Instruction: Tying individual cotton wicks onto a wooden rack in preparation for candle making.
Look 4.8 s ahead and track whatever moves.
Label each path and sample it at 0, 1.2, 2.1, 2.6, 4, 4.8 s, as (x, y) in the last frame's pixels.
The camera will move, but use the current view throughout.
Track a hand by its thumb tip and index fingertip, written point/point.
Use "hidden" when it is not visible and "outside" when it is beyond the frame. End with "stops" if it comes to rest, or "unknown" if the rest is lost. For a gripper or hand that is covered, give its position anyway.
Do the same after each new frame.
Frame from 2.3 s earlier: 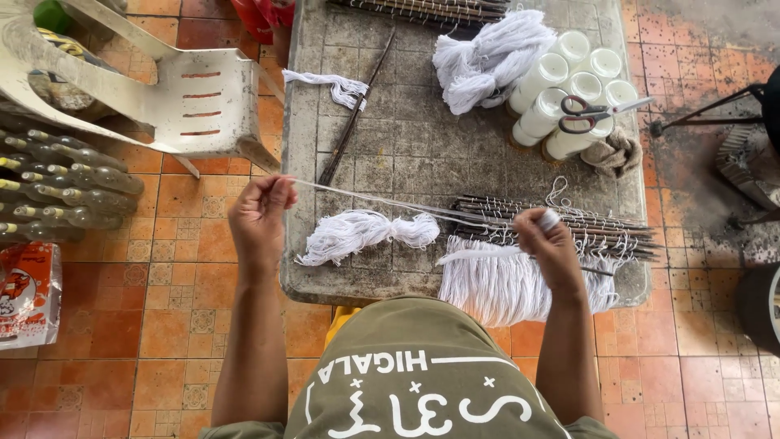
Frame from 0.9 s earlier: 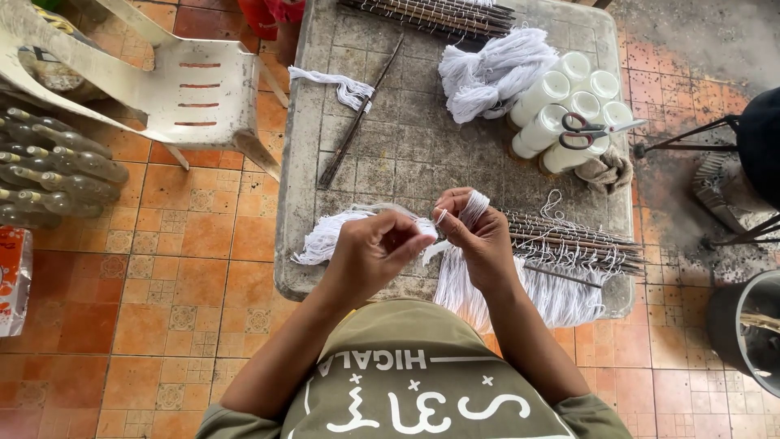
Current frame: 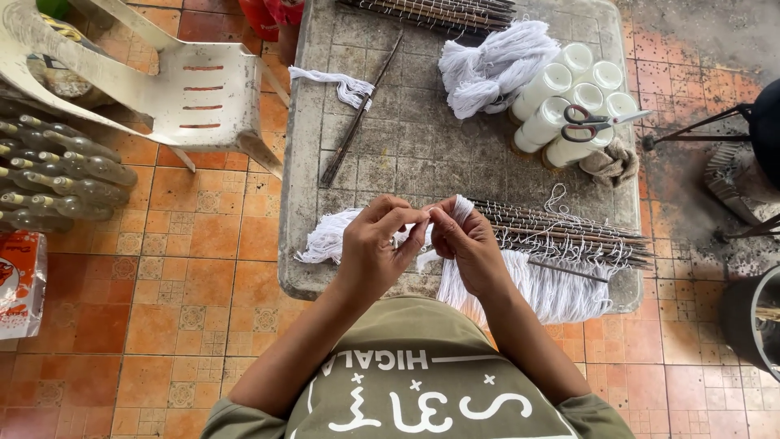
small looped bunch of white wicks: (461, 210) (460, 222) (460, 213) (447, 223) (428, 249) (445, 255)
left hand: (424, 219)/(426, 220) (401, 208)/(402, 212) (453, 241)/(437, 232) (451, 247)/(435, 230) (420, 241)/(418, 240) (446, 240)/(444, 240)
right hand: (435, 211)/(433, 223) (436, 219)/(429, 225) (488, 204)/(438, 177) (462, 213)/(442, 213) (481, 259)/(480, 247) (510, 264)/(509, 256)

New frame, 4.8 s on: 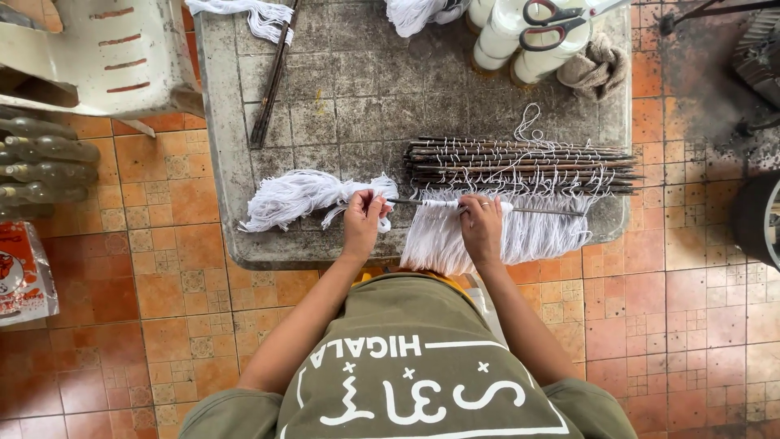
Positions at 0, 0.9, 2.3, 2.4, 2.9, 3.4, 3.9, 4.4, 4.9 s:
loose skein of white cotton wicks: (314, 195) (314, 195) (299, 206) (299, 208) (311, 211) (288, 214) (277, 220) (273, 220) (258, 221)
single white cotton wick: hidden hidden hidden hidden hidden hidden hidden (325, 213) (286, 212)
left hand: (381, 198)/(379, 197) (389, 200)/(384, 192) (335, 219)/(331, 206) (331, 223)/(328, 207) (259, 247)/(263, 223) (301, 236)/(303, 218) (314, 237)/(320, 214) (308, 233)/(320, 206) (290, 204)/(330, 178)
right hand: (462, 213)/(459, 204) (455, 210)/(452, 203) (370, 243)/(372, 225) (362, 229)/(372, 203) (354, 192)/(364, 182) (372, 207)/(371, 197) (351, 205)/(355, 203) (359, 214)/(356, 213) (292, 212)/(289, 208)

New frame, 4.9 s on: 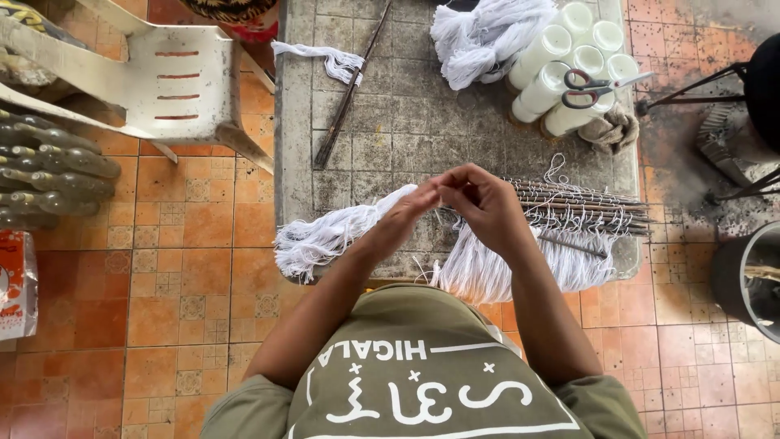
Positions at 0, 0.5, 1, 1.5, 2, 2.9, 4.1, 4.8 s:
single white cotton wick: (441, 195) (440, 190) (420, 231) (436, 213) (444, 204) (455, 212) (452, 215) (447, 208)
left hand: (433, 193)/(458, 178) (366, 218)/(372, 223) (410, 164)/(424, 175) (442, 179)/(455, 189) (446, 223)/(456, 206) (438, 228)/(442, 240) (432, 236)/(439, 247) (452, 214)/(451, 219)
right hand: (447, 195)/(444, 192) (453, 184)/(451, 181) (438, 255)/(438, 253) (440, 214)/(418, 210) (435, 210)/(429, 206) (478, 195)/(462, 185) (474, 194)/(462, 184) (448, 204)/(435, 197)

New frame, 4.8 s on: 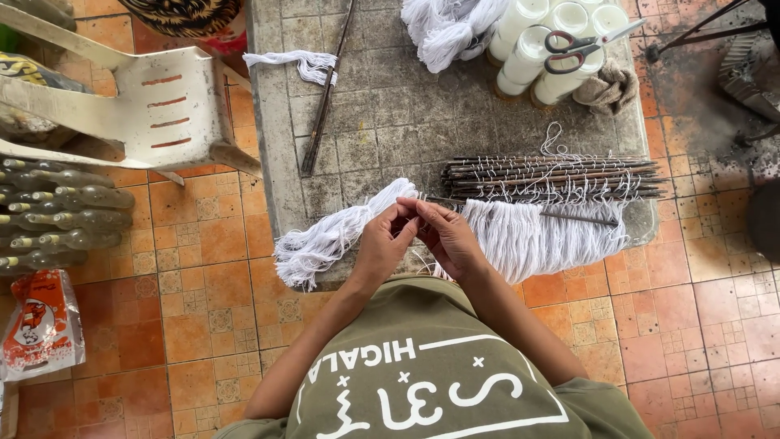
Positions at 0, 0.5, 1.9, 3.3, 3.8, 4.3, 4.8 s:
single white cotton wick: (418, 207) (418, 224) (413, 210) (342, 221) (392, 195) (386, 201) (385, 211)
left hand: (422, 214)/(423, 219) (418, 217)/(419, 219) (327, 202)/(329, 205) (332, 207)/(337, 201) (391, 233)/(398, 244) (379, 199)/(377, 201) (382, 208)/(380, 209)
right hand: (420, 203)/(407, 197) (417, 204)/(404, 198) (491, 183)/(485, 184) (337, 220)/(336, 213) (387, 188)/(391, 188) (387, 201)/(389, 204) (398, 193)/(393, 201)

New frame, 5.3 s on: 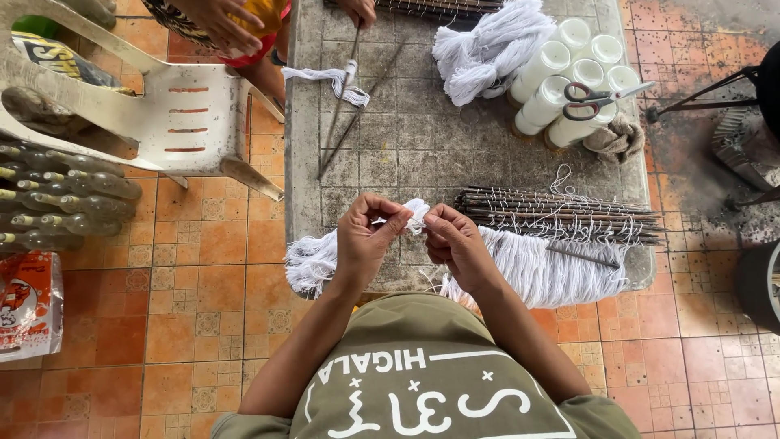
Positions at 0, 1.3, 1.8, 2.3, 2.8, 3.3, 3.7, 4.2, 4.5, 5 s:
loose skein of white cotton wicks: (324, 256) (324, 256) (324, 256) (324, 256) (324, 256) (324, 256) (356, 222) (345, 229) (338, 232) (353, 228)
single white cotton wick: (416, 222) (412, 219) (420, 225) (422, 225) (458, 210) (467, 230) (504, 208) (440, 225) (429, 221) (436, 211)
left hand: (406, 211)/(393, 213) (404, 208)/(404, 212) (411, 225)/(416, 231) (425, 214)/(429, 213) (450, 235)/(442, 233) (417, 262)/(408, 266) (403, 233)/(401, 211) (385, 241)/(393, 229) (381, 235)/(386, 226) (373, 224)/(378, 212)
right hand: (427, 216)/(426, 225) (417, 222)/(417, 219) (442, 216)/(438, 224) (430, 221)/(433, 241) (475, 196)/(438, 179) (528, 185)/(507, 177) (525, 201)/(511, 214) (426, 230)/(421, 222) (415, 232)/(413, 227) (418, 213)/(418, 215)

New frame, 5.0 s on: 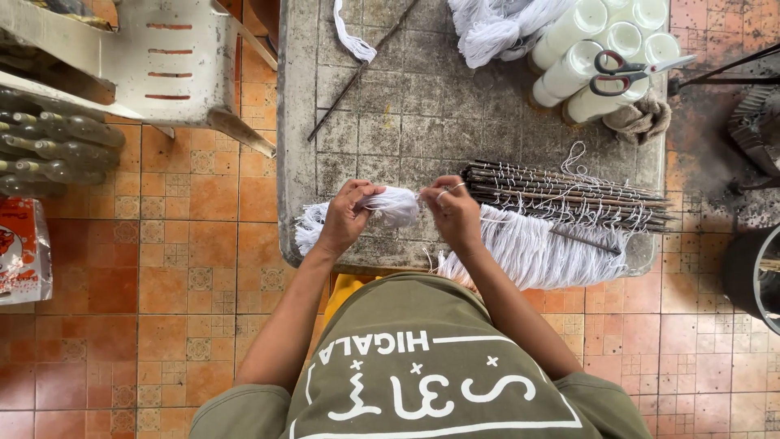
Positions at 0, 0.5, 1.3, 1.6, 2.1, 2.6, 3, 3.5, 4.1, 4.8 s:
single white cotton wick: (444, 194) (755, 201) (474, 187) (458, 221) (466, 204) (461, 203) (449, 219) (477, 191) (449, 232) (445, 243)
single white cotton wick: hidden (650, 190) (432, 189) (411, 221) (436, 205) (424, 214) (411, 235) (424, 238) (429, 226) (419, 224)
left hand: (375, 203)/(381, 191) (385, 195)/(390, 169) (397, 194)/(431, 210) (393, 145)/(407, 155) (437, 218)/(423, 231) (425, 225)/(419, 233) (411, 233)/(401, 244) (401, 257)/(396, 279) (433, 231)/(424, 234) (422, 237)/(423, 238)
right hand: (424, 195)/(424, 197) (714, 177)/(718, 181) (448, 199)/(445, 193) (429, 262)/(431, 258) (442, 200)/(434, 197) (426, 209)/(425, 202) (411, 220)/(407, 223) (456, 196)/(447, 188) (422, 238)/(421, 237) (418, 248)/(410, 241)

